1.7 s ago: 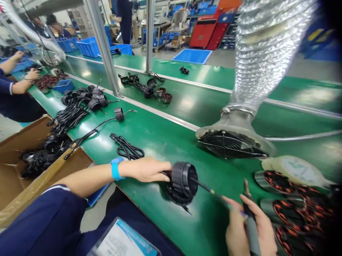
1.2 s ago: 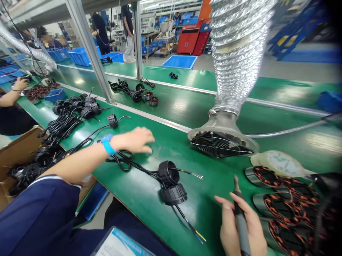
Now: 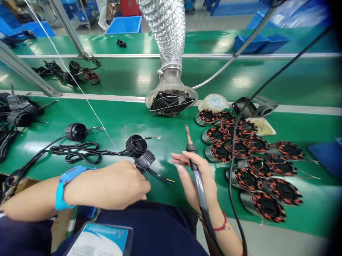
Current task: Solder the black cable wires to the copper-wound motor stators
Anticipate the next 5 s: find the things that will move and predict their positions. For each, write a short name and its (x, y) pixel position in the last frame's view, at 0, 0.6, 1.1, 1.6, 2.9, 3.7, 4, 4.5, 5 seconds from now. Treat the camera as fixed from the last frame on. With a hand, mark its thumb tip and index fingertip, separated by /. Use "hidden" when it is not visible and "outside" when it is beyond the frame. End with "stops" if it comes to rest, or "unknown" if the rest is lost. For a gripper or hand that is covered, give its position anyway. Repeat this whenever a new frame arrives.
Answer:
soldering iron: (197, 178) (173, 195) (227, 186) (251, 189) (201, 162) (178, 150) stops
black motor cap with cable: (145, 160) (145, 160) (147, 157) (147, 156) (153, 161) stops
copper-wound motor stator: (218, 153) (218, 153) (218, 153) (218, 153) (180, 147) (168, 146) stops
thin silver solder wire: (96, 117) (98, 127) (105, 119) (104, 116) (105, 103) (113, 106) (110, 115) (117, 104) (114, 105)
left hand: (145, 194)/(135, 198) (142, 182)/(142, 185) (136, 163)/(148, 158) (135, 162)/(152, 159) (159, 143)/(157, 149) (155, 147)/(153, 151) (163, 149)/(161, 151) (165, 140)/(159, 145) (165, 132)/(161, 140)
right hand: (178, 167)/(180, 154) (161, 183)/(155, 173) (201, 177)/(212, 167) (222, 177)/(237, 168) (187, 153)/(193, 144) (166, 154)/(170, 137) stops

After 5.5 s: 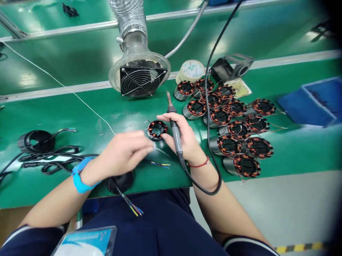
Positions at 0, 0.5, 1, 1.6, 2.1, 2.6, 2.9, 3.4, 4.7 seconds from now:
soldering iron: (175, 132) (183, 140) (179, 145) (180, 146) (173, 154) (198, 154) (202, 161) (199, 158) (196, 157)
black motor cap with cable: (132, 147) (132, 139) (130, 145) (134, 147) (134, 154) (130, 136) (126, 131) stops
thin silver solder wire: (90, 107) (79, 114) (56, 107) (69, 113) (58, 120) (71, 126) (78, 122) (83, 125) (85, 124)
left hand: (151, 147)/(150, 152) (147, 150)/(145, 151) (133, 129)/(134, 136) (145, 136)/(145, 142) (152, 150)/(148, 154) (139, 133)/(140, 139) (139, 134)/(140, 140) (138, 133)/(140, 138) (137, 132)/(140, 136)
right hand: (162, 136)/(162, 117) (166, 135)/(167, 123) (157, 140)/(164, 125) (157, 141)/(170, 124) (153, 148)/(159, 137) (175, 143)/(175, 130) (177, 149)/(178, 141) (175, 146)/(175, 139) (176, 147)/(177, 138)

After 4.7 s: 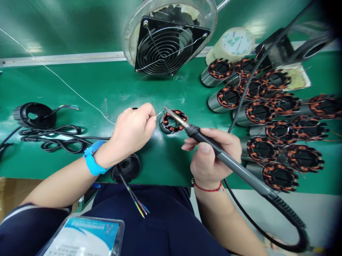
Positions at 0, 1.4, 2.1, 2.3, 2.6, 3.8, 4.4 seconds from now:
soldering iron: (229, 161) (180, 133) (194, 133) (197, 132) (196, 135) (223, 173) (220, 174)
black motor cap with cable: (135, 114) (142, 120) (144, 123) (145, 124) (145, 125) (144, 119) (144, 119)
thin silver solder wire: (85, 100) (80, 92) (80, 87) (80, 91) (82, 89) (84, 97) (86, 98)
left hand: (148, 118)/(151, 124) (152, 116)/(153, 122) (164, 121)/(163, 125) (165, 124)/(163, 126) (157, 121)/(158, 127) (153, 116)/(155, 122) (153, 116)/(156, 122)
right hand: (199, 143)/(202, 131) (162, 126)/(165, 106) (168, 125)/(183, 101) (171, 125)/(187, 100) (171, 124)/(185, 100) (188, 152)/(197, 144) (188, 152)/(195, 144)

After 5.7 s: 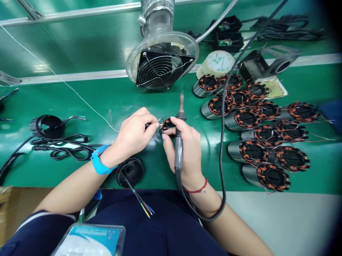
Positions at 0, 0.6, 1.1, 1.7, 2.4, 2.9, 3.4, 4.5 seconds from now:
soldering iron: (179, 144) (190, 140) (190, 143) (179, 132) (219, 173) (217, 171) (219, 173) (185, 139)
copper-wound motor stator: (168, 127) (172, 127) (171, 127) (168, 121) (172, 121) (172, 121) (172, 121) (168, 120)
thin silver solder wire: (90, 107) (92, 100) (93, 100) (94, 110) (101, 113) (102, 114) (103, 114) (91, 108)
left hand: (156, 123)/(157, 130) (165, 129)/(164, 130) (156, 127)/(156, 133) (152, 122)/(154, 127) (153, 123)/(154, 129) (153, 122)/(154, 128) stops
right hand: (163, 136)/(167, 120) (168, 131)/(181, 111) (170, 136)/(173, 115) (167, 124)/(169, 105) (187, 155)/(194, 146) (187, 154)/(192, 143) (188, 153)/(193, 143) (169, 131)/(170, 113)

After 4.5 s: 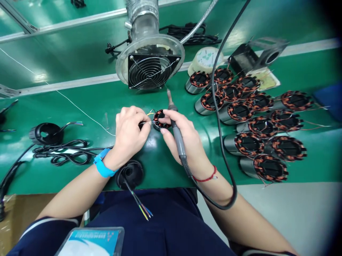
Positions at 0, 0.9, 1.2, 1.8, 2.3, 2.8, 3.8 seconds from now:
soldering iron: (178, 137) (172, 131) (174, 132) (174, 128) (177, 129) (181, 129) (172, 126)
black motor cap with cable: (141, 125) (138, 128) (137, 136) (140, 131) (139, 130) (139, 130) (129, 117)
copper-wound motor stator: (161, 120) (163, 124) (163, 129) (162, 127) (162, 129) (162, 129) (162, 122)
thin silver solder wire: (85, 114) (91, 91) (89, 85) (104, 69) (102, 73) (102, 73) (105, 76)
left hand: (147, 122)/(149, 126) (151, 126)/(151, 128) (155, 121)/(150, 133) (161, 120)/(155, 125) (159, 123)/(158, 125) (162, 119)/(156, 123) (150, 122)/(148, 127)
right hand: (162, 131)/(162, 113) (158, 130)/(160, 110) (166, 125)/(160, 110) (168, 126)/(161, 109) (170, 125)/(165, 108) (173, 123)/(170, 105) (161, 124)/(160, 108)

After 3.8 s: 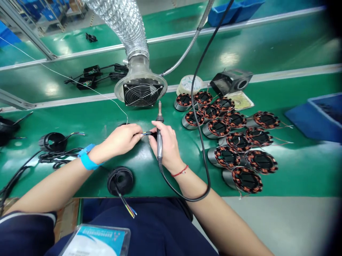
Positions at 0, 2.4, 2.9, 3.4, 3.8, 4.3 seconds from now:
soldering iron: (160, 139) hidden hidden (219, 157) (168, 158) (156, 151)
black motor cap with cable: (124, 130) (92, 119) stops
black motor cap with cable: (53, 143) (68, 143) (56, 141) (38, 137) (14, 131) (14, 131)
copper-wound motor stator: (154, 134) (111, 114) stops
copper-wound motor stator: (224, 157) (224, 157) (224, 157) (212, 153) (156, 149) (150, 149)
thin silver solder wire: (107, 98) hidden hidden (68, 112) (74, 115) (88, 111)
left hand: (141, 135)/(140, 139) (46, 156)/(46, 155) unknown

